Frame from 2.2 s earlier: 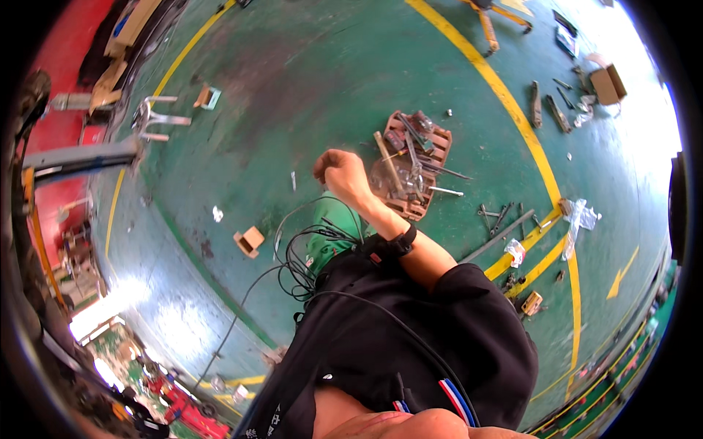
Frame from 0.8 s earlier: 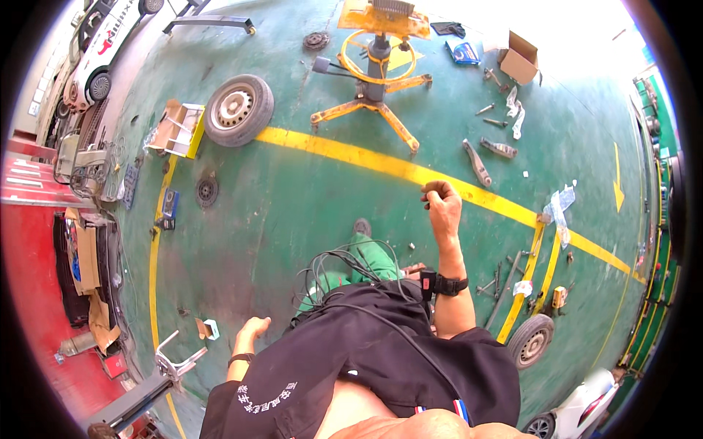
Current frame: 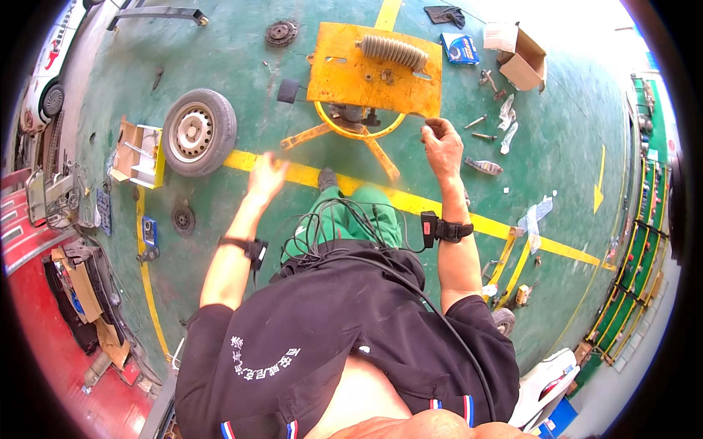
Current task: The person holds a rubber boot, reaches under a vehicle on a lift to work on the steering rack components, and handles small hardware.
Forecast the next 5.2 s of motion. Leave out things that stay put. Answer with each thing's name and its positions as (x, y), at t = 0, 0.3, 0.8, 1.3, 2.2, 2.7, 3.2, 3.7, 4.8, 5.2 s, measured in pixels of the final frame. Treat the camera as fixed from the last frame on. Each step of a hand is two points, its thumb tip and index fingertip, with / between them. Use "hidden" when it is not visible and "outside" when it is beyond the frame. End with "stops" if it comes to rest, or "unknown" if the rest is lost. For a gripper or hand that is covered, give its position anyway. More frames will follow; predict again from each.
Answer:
ribbed rubber steering boot: (392, 52) (392, 52) (384, 55) (400, 39) (164, 311) (160, 349) (175, 377) (177, 406) (208, 416) (211, 410)
small metal hardware (nut and clip): (387, 76) (387, 76) (376, 77) (331, 95) hidden hidden hidden hidden hidden hidden
left hand: (286, 167)/(272, 159) (377, 90)/(370, 74) (368, 88)/(375, 75) (328, 99)/(332, 94) (206, 341)/(206, 335) (183, 353)/(181, 350) (194, 376)/(190, 374) (189, 401)/(188, 401) (208, 403)/(206, 403) (212, 397)/(208, 397)
right hand: (426, 128)/(427, 123) (431, 95)/(434, 90) (404, 75)/(406, 49) (409, 58)/(391, 58) (170, 318)/(177, 317) (153, 348)/(160, 349) (154, 373)/(163, 376) (162, 406)/(168, 406) outside outside

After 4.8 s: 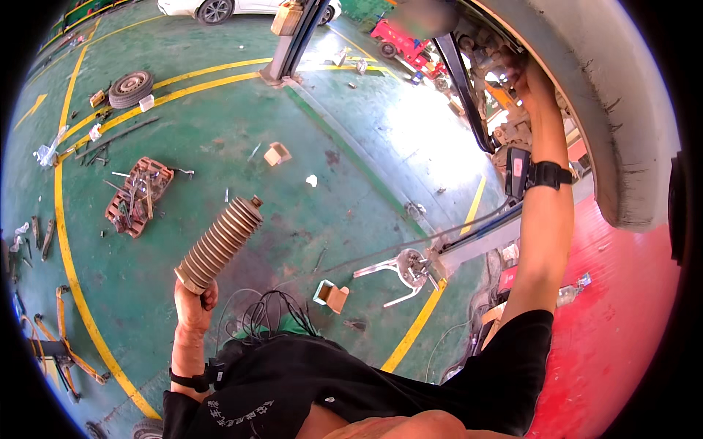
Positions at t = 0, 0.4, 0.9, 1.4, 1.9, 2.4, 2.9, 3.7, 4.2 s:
ribbed rubber steering boot: (220, 244) (205, 251) (206, 249) (203, 251) (210, 247) (246, 231) (229, 226) (191, 247) (285, 247)
left hand: (192, 268)/(202, 269) (177, 276)/(191, 278) (179, 275)/(192, 276) (177, 275)/(191, 277) (181, 269)/(193, 269) (211, 246)/(218, 245) (192, 245)/(208, 253) (174, 276)/(186, 271) (241, 248)/(252, 254)
right hand: (524, 48)/(515, 44) (519, 37)/(510, 35) (523, 40)/(512, 34) (527, 42)/(514, 35) (528, 42)/(518, 37) (475, 92)/(467, 93) (370, 279)/(365, 280) (383, 288)/(377, 291) (366, 260)/(375, 230)

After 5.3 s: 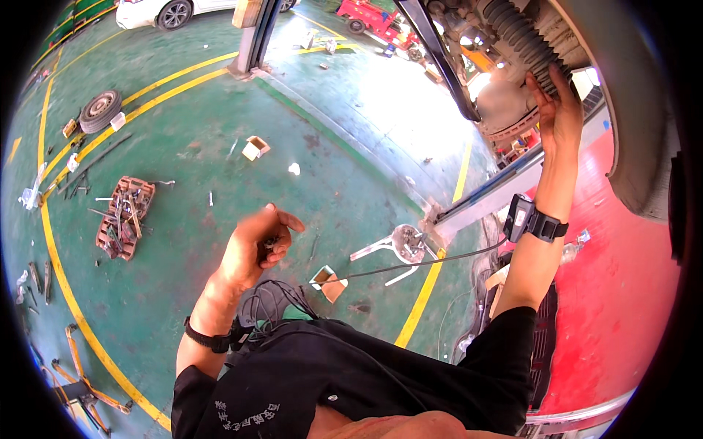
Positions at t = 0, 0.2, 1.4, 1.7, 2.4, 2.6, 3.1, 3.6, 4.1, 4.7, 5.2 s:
ribbed rubber steering boot: (525, 42) (505, 19) hidden hidden hidden hidden hidden hidden outside stops
small metal hardware (nut and clip): (269, 241) (265, 239) (263, 254) (266, 252) (285, 191) (293, 188) (313, 194) (514, 30) hidden hidden hidden
left hand: (270, 206)/(297, 228) (268, 225)/(285, 221) (264, 229)/(277, 231) (268, 233)/(282, 233) (258, 177)/(291, 168) (265, 172)/(310, 166) (298, 197)/(315, 172) (279, 212)/(300, 191) (249, 223)/(273, 212) (245, 229)/(267, 222) (240, 233)/(259, 229)
right hand: (551, 69)/(550, 61) (530, 43)/(529, 33) outside outside (309, 192)/(313, 165) (297, 205)/(305, 180) (312, 198)/(314, 186) (505, 29)/(508, 27) (494, 22)/(494, 13) (494, 18)/(495, 15) (507, 12)/(511, 11)

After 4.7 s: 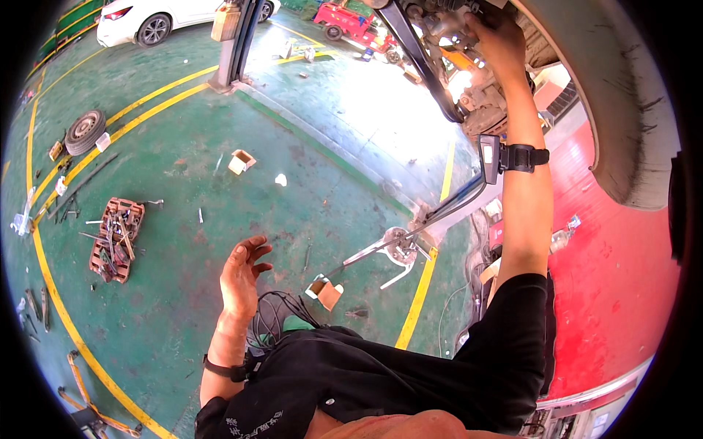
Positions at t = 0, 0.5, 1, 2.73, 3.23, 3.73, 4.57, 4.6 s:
left hand: (239, 248)/(259, 240) (233, 253)/(252, 247) (231, 255)/(249, 250) (221, 260)/(236, 258) (216, 264)/(233, 261) (214, 266)/(229, 262) stops
right hand: (472, 20)/(473, 16) (485, 13)/(489, 11) (484, 8)/(485, 17) (481, 26)/(485, 21) (495, 3)/(482, 16) (489, 5)/(481, 22) stops

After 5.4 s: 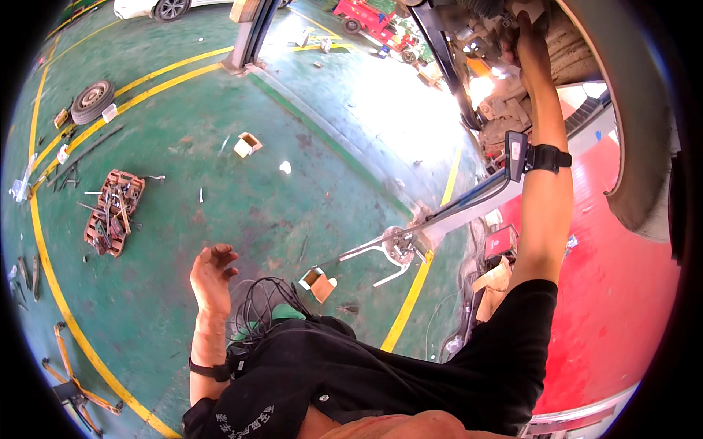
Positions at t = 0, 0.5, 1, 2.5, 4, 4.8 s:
ribbed rubber steering boot: (487, 7) (487, 7) (487, 7) (487, 7) outside outside
left hand: (205, 250)/(222, 250) (204, 252)/(221, 250) (202, 257)/(217, 255) (206, 254)/(221, 253) (167, 277)/(180, 273) (152, 238)/(164, 234)
right hand: (520, 13)/(508, 31) (508, 12)/(509, 15) (508, 9)/(501, 22) (515, 40)/(507, 33) outside outside

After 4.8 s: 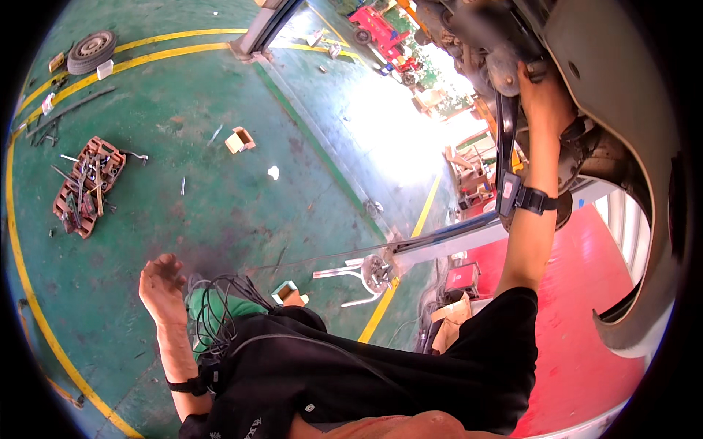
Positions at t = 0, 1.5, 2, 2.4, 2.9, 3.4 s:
ribbed rubber steering boot: (529, 53) hidden outside outside outside outside
left hand: (150, 262)/(165, 259) (53, 213)/(61, 213) (53, 170)/(59, 169) (96, 99)/(102, 99) (145, 63)/(151, 67) (168, 50)/(173, 57)
right hand: (522, 61)/(553, 59) (529, 107)/(550, 116) (320, 94)/(327, 82) outside outside outside

